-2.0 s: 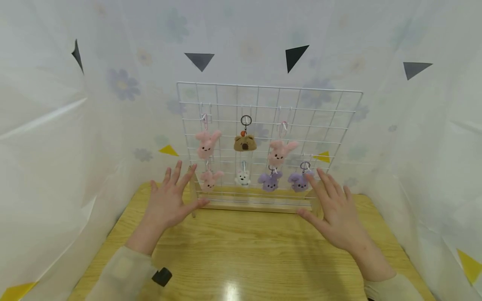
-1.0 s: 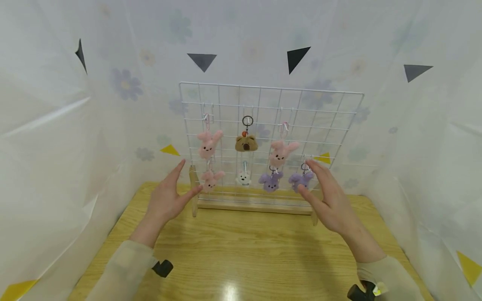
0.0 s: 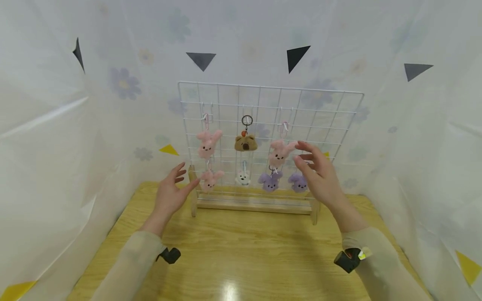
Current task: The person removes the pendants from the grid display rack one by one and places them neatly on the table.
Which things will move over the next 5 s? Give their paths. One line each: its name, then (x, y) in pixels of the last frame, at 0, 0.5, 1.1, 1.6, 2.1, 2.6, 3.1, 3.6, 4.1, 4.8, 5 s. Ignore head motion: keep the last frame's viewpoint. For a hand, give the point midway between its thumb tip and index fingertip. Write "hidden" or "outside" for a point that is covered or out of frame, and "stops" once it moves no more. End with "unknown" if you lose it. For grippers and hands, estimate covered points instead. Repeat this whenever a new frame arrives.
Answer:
right hand: (299, 150) (292, 142) (290, 136) (288, 131) (287, 129) (287, 130) (286, 129) (289, 127) (291, 126) stops

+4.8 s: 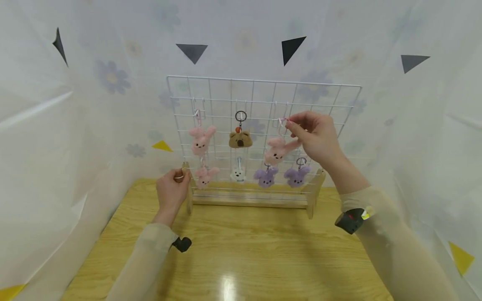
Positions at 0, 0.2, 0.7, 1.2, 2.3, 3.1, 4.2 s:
pink plush bunny keychain: (276, 151) (276, 152) (275, 161) (278, 171) (286, 197) (289, 217) (293, 235)
right hand: (289, 124) (288, 124) (288, 134) (292, 146) (301, 177) (303, 201) (306, 220)

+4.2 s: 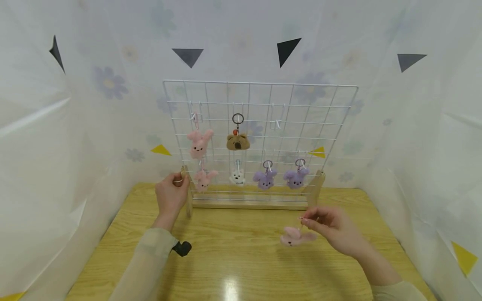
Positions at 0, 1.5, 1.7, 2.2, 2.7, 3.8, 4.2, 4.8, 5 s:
pink plush bunny keychain: (293, 237) (298, 243) (294, 240) (290, 235) (287, 234) (281, 234) stops
right hand: (306, 222) (304, 226) (302, 222) (295, 217) (289, 213) (281, 214) (283, 214) (285, 211) (284, 206)

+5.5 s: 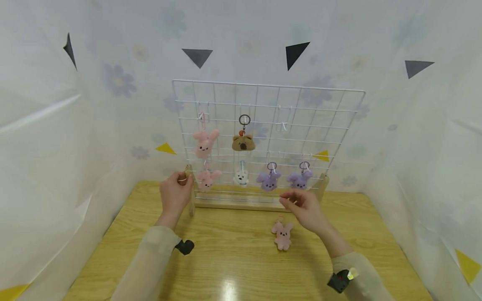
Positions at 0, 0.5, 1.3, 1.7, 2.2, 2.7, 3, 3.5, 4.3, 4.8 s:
right hand: (283, 199) (276, 194) (272, 186) (266, 169) (262, 153) (254, 141) (252, 135) (252, 127) (248, 124) (248, 123)

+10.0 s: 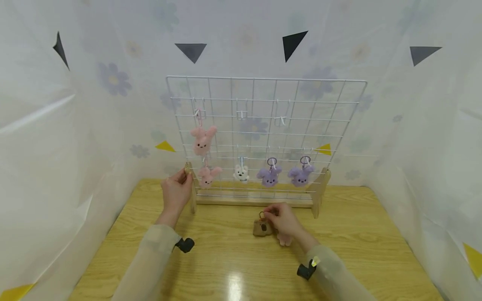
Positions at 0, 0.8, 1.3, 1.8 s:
right hand: (266, 214) (269, 201) (265, 193) (257, 180)

